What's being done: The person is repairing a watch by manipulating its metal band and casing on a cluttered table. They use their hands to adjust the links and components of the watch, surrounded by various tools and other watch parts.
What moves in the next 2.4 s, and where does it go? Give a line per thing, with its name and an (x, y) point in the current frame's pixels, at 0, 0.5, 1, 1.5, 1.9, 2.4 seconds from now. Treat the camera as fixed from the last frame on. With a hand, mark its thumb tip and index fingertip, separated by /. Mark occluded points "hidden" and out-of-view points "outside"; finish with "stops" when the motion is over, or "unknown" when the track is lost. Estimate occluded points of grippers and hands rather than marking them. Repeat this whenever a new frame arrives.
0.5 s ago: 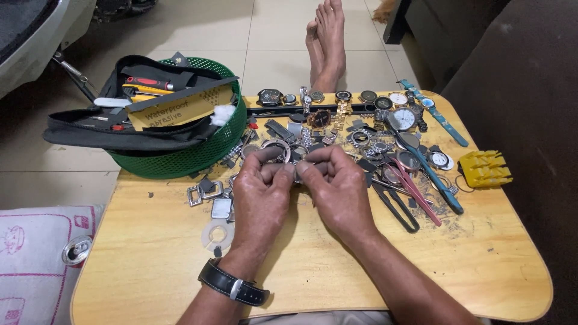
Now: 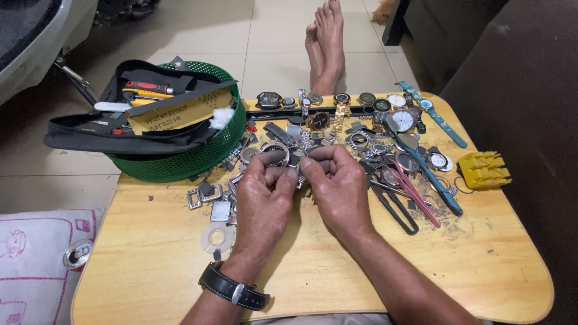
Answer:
left hand: (290, 176)/(284, 155) (299, 177)/(292, 155) (300, 179)/(311, 172) stops

